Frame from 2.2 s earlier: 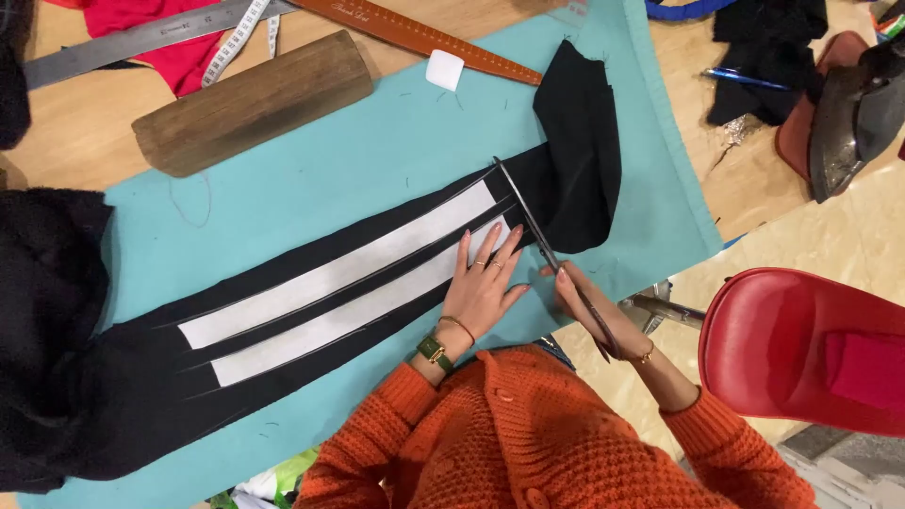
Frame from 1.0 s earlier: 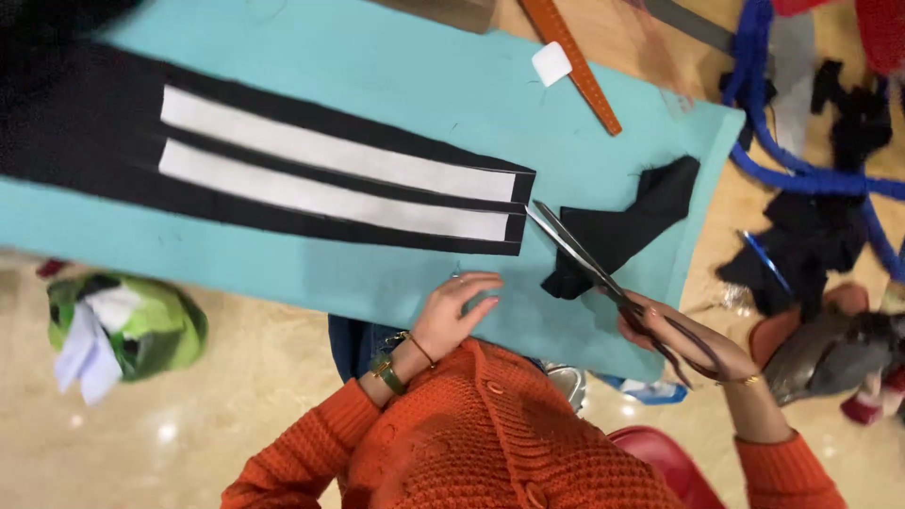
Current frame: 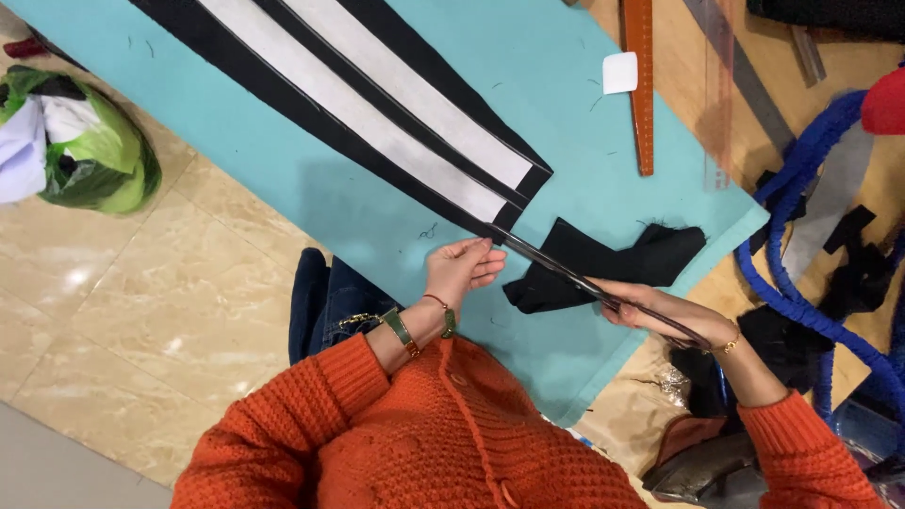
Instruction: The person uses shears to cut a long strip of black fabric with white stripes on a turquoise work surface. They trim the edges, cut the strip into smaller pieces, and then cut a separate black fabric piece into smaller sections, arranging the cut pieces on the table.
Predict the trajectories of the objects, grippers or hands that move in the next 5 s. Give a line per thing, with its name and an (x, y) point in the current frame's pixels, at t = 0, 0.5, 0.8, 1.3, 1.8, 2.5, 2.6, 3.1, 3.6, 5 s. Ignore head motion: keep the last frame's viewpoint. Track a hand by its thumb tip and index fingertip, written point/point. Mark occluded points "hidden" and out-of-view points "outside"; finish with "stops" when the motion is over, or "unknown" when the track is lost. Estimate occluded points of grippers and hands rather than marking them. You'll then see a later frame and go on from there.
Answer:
large metal tailor's shears: (587, 286) (576, 280) (573, 278) (572, 280) (551, 269) (529, 255) (529, 253) (498, 240) (485, 228) (417, 194)
long black fabric with two white stripes: (361, 78) (361, 90) (366, 91) (368, 92) (372, 93) (370, 92) (368, 92) (366, 87) (365, 85) (349, 76)
thin black fabric trimming: hidden hidden hidden hidden hidden hidden hidden (464, 228) (453, 223) (436, 220)
left hand: (489, 240)/(492, 241) (490, 244)/(492, 245) (489, 242)/(492, 243) (490, 242)/(493, 243) (490, 244)/(492, 246) (491, 248)/(495, 248) (491, 249)/(494, 248) (492, 249)/(494, 249) (489, 251)/(493, 252) (485, 262)/(489, 265)
right hand: (613, 307)/(571, 279) (594, 300)/(564, 270) (590, 293)/(560, 266) (585, 293)/(565, 270) (556, 278)/(533, 262) (535, 261)/(526, 258) (535, 262)/(528, 271) (505, 248)/(505, 270) (493, 238)/(489, 254) (417, 198)/(431, 229)

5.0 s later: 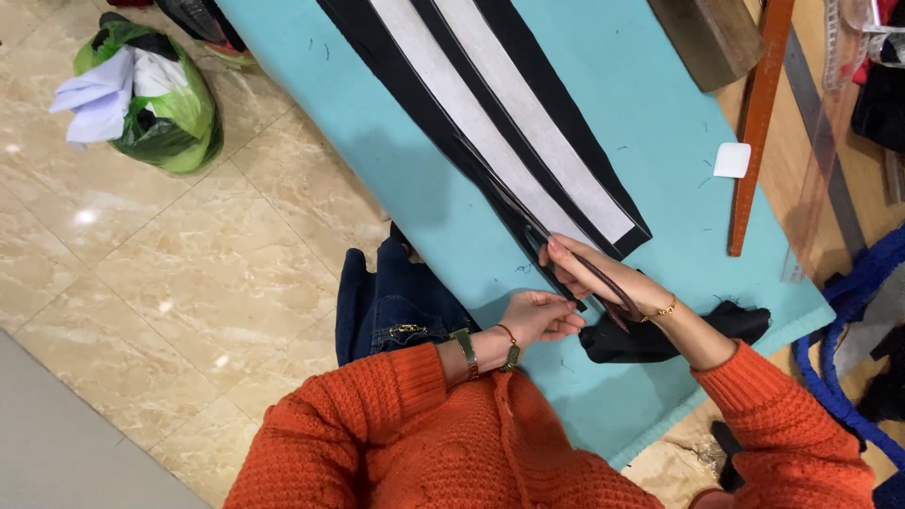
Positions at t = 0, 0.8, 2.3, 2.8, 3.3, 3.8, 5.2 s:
large metal tailor's shears: (542, 232) (515, 204) (460, 140) (448, 124) (428, 96) (398, 55) (682, 299)
long black fabric with two white stripes: (491, 109) (489, 106) (489, 107) (490, 112) (491, 115) (495, 117) (471, 86)
thin black fabric trimming: (532, 254) (529, 254) (527, 259) (526, 251) (524, 249) (526, 249) (500, 213)
left hand: (574, 304)/(576, 307) (576, 309)/(576, 316) (582, 325)/(582, 331) (582, 331)/(586, 335) (586, 333)/(587, 337) (589, 333)/(591, 345) (609, 317)/(615, 296)
right hand: (547, 237)/(543, 266) (518, 210)/(523, 248) (459, 140)/(474, 183) (445, 125)/(455, 170) (426, 94)/(438, 145) (394, 46)/(412, 105) (706, 327)/(660, 330)

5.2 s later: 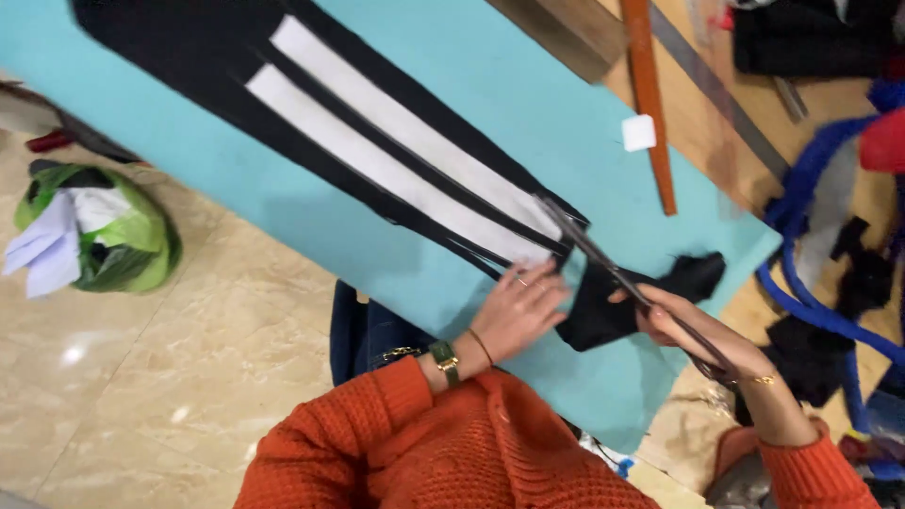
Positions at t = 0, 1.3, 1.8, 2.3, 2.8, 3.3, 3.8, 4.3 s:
large metal tailor's shears: (622, 283) (663, 260) (658, 262) (681, 278) (676, 309) (676, 302) (672, 297) (673, 293)
left hand: (571, 315)/(570, 293) (583, 285)/(572, 228) (582, 284)/(572, 228) (579, 285)/(569, 227) (587, 284)/(577, 221) (586, 283)/(577, 222) (586, 284)/(577, 224) (587, 284)/(569, 222)
right hand: (648, 305)/(614, 316) (644, 291)/(677, 246) (643, 291)/(679, 255) (671, 316)/(707, 274) (712, 313)/(652, 320) (720, 301)/(657, 316) (725, 284)/(663, 334) (730, 279)/(675, 325)

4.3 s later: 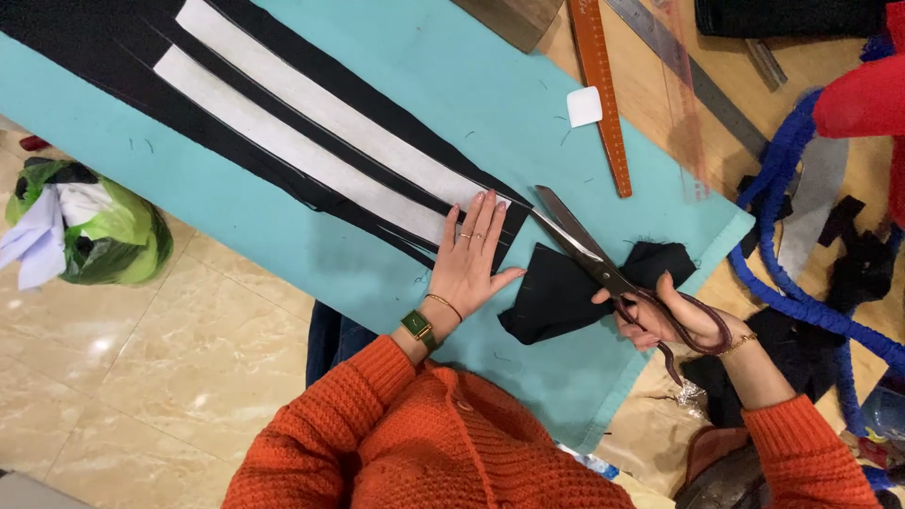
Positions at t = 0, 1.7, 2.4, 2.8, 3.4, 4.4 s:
large metal tailor's shears: (617, 281) (630, 277) (605, 256) (601, 254) (577, 234) (550, 216)
left hand: (528, 272)/(505, 204) (509, 236)/(484, 179) (509, 236)/(486, 179) (499, 253)/(468, 195) (498, 254)/(464, 195) (496, 253)/(461, 193)
right hand: (674, 265)/(621, 316) (656, 296)/(612, 273) (608, 275)/(598, 250) (606, 267)/(589, 267) (577, 251)/(574, 244) (552, 230)/(560, 238)

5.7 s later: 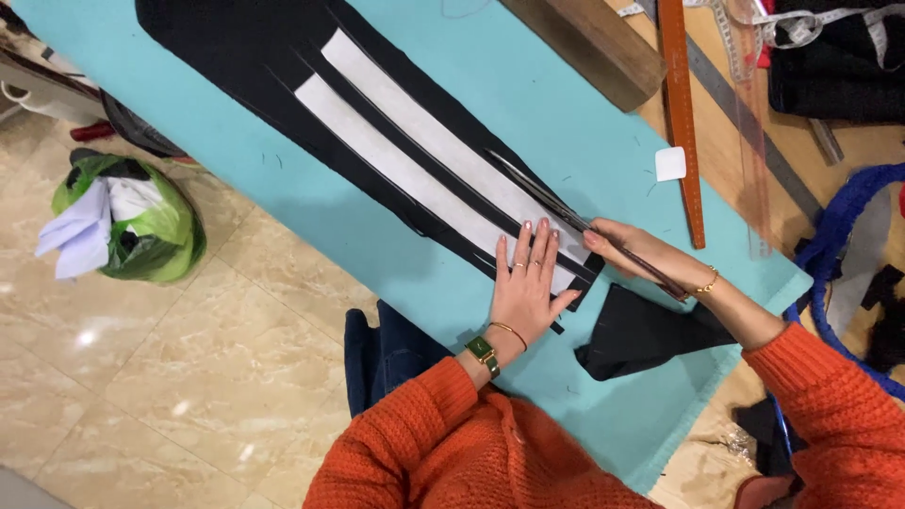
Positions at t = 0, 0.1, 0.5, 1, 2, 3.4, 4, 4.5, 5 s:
large metal tailor's shears: (581, 226) (568, 216) (559, 206) (528, 187) (498, 165) (436, 119) (413, 97) (400, 87) (489, 153)
left hand: (583, 291)/(558, 231) (583, 292)/(557, 233) (580, 296)/(555, 235) (576, 307)/(554, 236) (389, 101)/(352, 48) (384, 97)/(341, 43) (385, 100)/(340, 43) (386, 102)/(341, 43) (390, 103)/(346, 47)
right hand: (578, 229)/(596, 253) (570, 225)/(578, 243) (557, 217)/(572, 240) (524, 193)/(544, 215) (496, 172)/(507, 192) (429, 119)/(451, 150) (402, 95)/(427, 133) (390, 85)/(415, 122) (488, 157)/(491, 193)

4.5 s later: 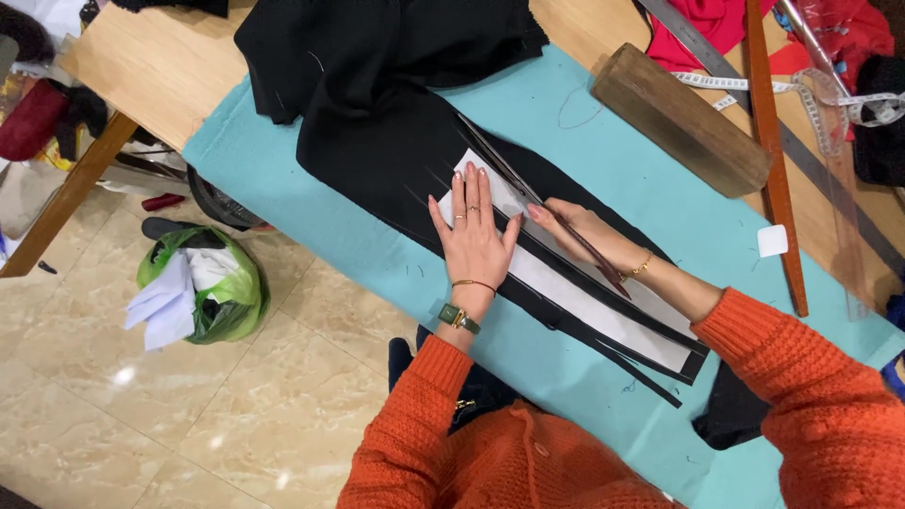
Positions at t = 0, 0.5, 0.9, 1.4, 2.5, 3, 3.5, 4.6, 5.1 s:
large metal tailor's shears: (536, 202) (645, 274) (731, 371) (761, 404) (746, 393) (744, 389) (738, 378) (822, 448) (805, 406)
thin black fabric trimming: (595, 349) (595, 349) (595, 349) (595, 357) (478, 303) (489, 289) (441, 292) (402, 280) (402, 280)
left hand: (521, 214)/(484, 170) (525, 216)/(488, 172) (598, 333)/(593, 300) (601, 358)/(599, 366) (478, 309)/(473, 303) (511, 292)/(475, 290) (422, 273)/(419, 269) (705, 426)/(706, 379) (706, 420)/(703, 372)
right hand: (532, 205)/(546, 230) (650, 282)/(644, 306) (748, 394)/(715, 395) (780, 430)/(744, 427) (759, 418)/(727, 413) (754, 410)/(724, 406) (746, 397)/(720, 390) (869, 476)/(800, 451) (832, 429)/(781, 394)

